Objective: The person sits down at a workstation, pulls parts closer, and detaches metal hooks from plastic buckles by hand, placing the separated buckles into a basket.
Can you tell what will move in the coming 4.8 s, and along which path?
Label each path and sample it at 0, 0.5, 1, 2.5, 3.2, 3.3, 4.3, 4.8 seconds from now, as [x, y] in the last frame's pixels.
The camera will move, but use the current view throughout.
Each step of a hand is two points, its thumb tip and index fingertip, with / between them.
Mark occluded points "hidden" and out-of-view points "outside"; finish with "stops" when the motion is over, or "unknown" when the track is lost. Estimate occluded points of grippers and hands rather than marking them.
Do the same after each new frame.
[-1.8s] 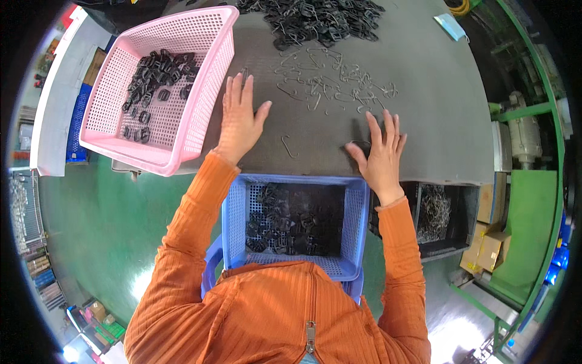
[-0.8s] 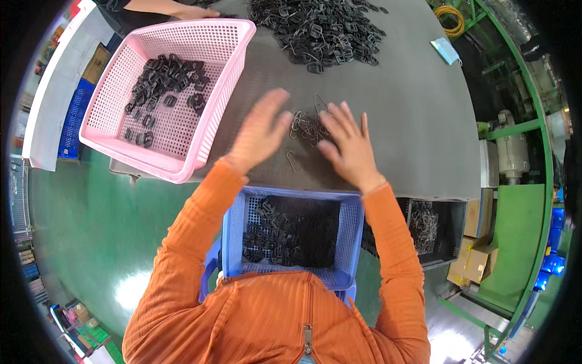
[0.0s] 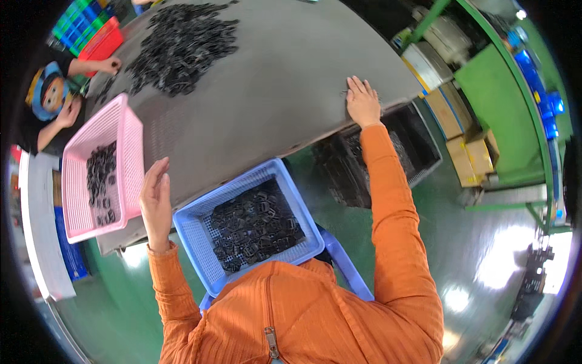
pile of black plastic buckles with hooks: [182, 50] [182, 50] [190, 50] [145, 81] stops
left hand: [166, 176]/[166, 159] [184, 117]/[172, 106] [176, 62]/[160, 66] [179, 125]/[181, 125] [191, 128]/[184, 126] [188, 131]/[184, 129] [198, 136]/[196, 136] [223, 109]/[222, 112]
right hand: [350, 91]/[350, 78] [340, 86]/[343, 74] [232, 22]/[240, 15] [220, 115]/[214, 103] [202, 113]/[192, 112] [202, 111]/[198, 112] [242, 105]/[239, 100] [254, 100]/[255, 94]

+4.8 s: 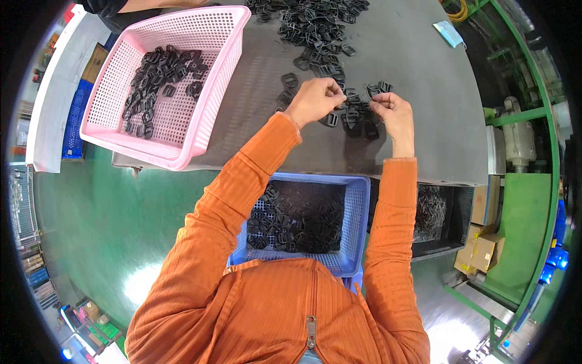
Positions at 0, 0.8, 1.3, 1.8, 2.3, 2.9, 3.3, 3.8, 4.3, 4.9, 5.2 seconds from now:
handful of black plastic buckles: hidden [294, 96] [314, 103] [313, 125] hidden hidden hidden hidden hidden hidden hidden
left hand: [343, 97]/[338, 97] [270, 97]/[271, 85] [336, 113]/[339, 89] [321, 145]/[331, 124] [300, 123]/[307, 110] [316, 60]/[314, 48] [312, 56]/[310, 43] [303, 78]/[301, 73] [298, 73]/[305, 51] [307, 79]/[306, 61] [318, 67]/[312, 61]
right hand: [371, 106]/[374, 100] [335, 84]/[334, 75] [357, 81]/[359, 78] [405, 101]/[407, 99] [337, 73]/[332, 55] [328, 47]/[326, 46] [327, 52]/[327, 48] [349, 63]/[349, 50] [322, 83]/[318, 78] [309, 91]/[313, 87] [329, 104]/[328, 108]

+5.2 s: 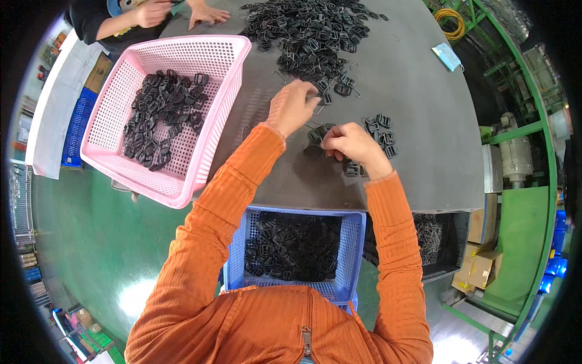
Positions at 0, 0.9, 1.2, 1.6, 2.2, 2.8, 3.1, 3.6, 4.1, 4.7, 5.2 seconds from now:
small cluster of black buckles with hooks: [379, 135] [379, 135] [379, 135] [379, 135] [379, 135] [379, 135] [379, 135] [379, 143] [370, 151] stops
handful of black plastic buckles: [320, 138] [320, 138] [320, 138] [320, 138] [295, 132] [286, 163] [279, 191] hidden hidden hidden hidden
black plastic buckle: hidden hidden [350, 84] [367, 84] hidden hidden hidden hidden hidden hidden hidden
left hand: [318, 100]/[312, 93] [311, 116]/[306, 105] [302, 132]/[297, 123] [310, 136]/[308, 128] [288, 110]/[282, 110] [265, 132]/[259, 131] [265, 136]/[259, 118] [375, 131]/[379, 117] [332, 110]/[329, 108] [331, 175]/[329, 172] [338, 107]/[343, 120]
right hand: [328, 139]/[327, 143] [330, 102]/[343, 91] [342, 85]/[344, 79] [369, 79]/[369, 72] [302, 136]/[309, 125] [286, 164]/[295, 143] [280, 203]/[281, 185] [391, 122]/[395, 113] [402, 147]/[402, 145] [346, 201]/[348, 191] [412, 142]/[406, 137]

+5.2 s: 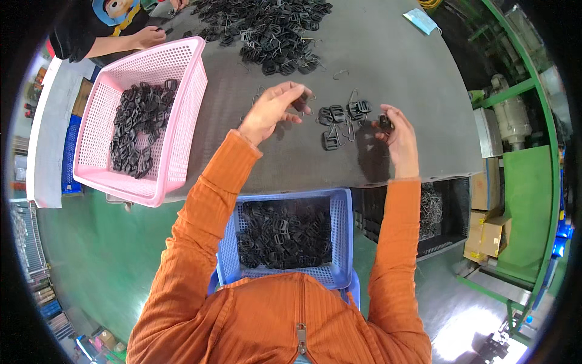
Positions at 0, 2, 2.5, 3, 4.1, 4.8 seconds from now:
black plastic buckle: [331, 140] [331, 140] [332, 135] [348, 125] [315, 94] [306, 93]
small bunch of metal hooks: hidden [320, 122] [320, 122] [320, 122] [303, 119] [307, 121]
left hand: [301, 84]/[310, 97] [286, 93]/[287, 93] [276, 118]/[278, 112] [268, 83]/[251, 64] [276, 107]/[280, 99] [305, 90]/[304, 86]
right hand: [389, 109]/[382, 105] [379, 115]/[380, 107] [329, 140]/[345, 137] [355, 124]/[358, 120] [327, 98]/[327, 86] [337, 105]/[342, 85]

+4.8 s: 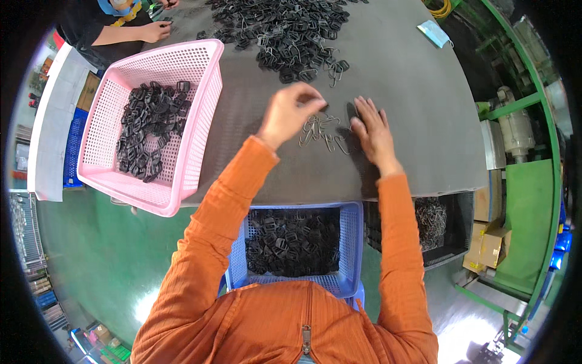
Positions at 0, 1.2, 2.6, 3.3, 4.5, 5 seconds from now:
pile of black plastic buckles with hooks: [289, 32] [289, 32] [314, 52] [307, 8] stops
tangled clump of buckles and hooks: hidden hidden hidden [385, 79] [382, 10] hidden
tangled clump of buckles and hooks: hidden hidden hidden hidden outside [335, 12]
left hand: [322, 103]/[320, 99] [270, 93]/[254, 77] [281, 51]/[280, 43] [316, 75]/[315, 47] outside [328, 1]/[335, 2]
right hand: [350, 118]/[356, 98] [393, 138]/[409, 118] [349, 57]/[348, 47] [383, 81]/[382, 73] [387, 8]/outside [369, 54]/[359, 38]

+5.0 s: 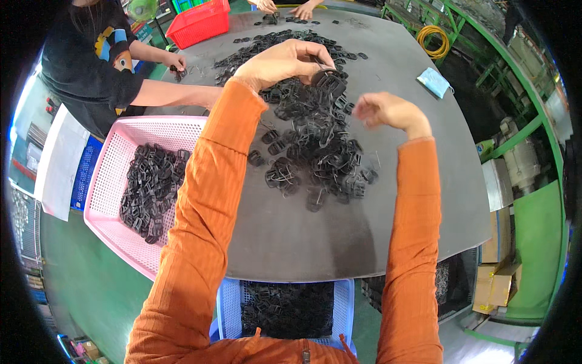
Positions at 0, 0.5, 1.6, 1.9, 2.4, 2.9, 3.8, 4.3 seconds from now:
tangled clump of buckles and hooks: [327, 84] [313, 83] hidden hidden hidden hidden hidden hidden
few black plastic buckles: hidden hidden hidden [303, 199] [293, 209] [292, 296] hidden hidden
left hand: [320, 72]/[327, 72] [302, 84]/[304, 80] [304, 174]/[310, 154] [299, 196]/[301, 183] [288, 137]/[285, 119] [273, 186]/[269, 168] [288, 291]/[290, 286] [292, 296]/[291, 289]
right hand: [365, 124]/[355, 106] [326, 64]/[325, 64] [314, 194]/[323, 163] [373, 179]/[366, 173] [293, 234]/[293, 215] [322, 281]/[322, 275] [315, 299]/[316, 295] [310, 301]/[313, 299]

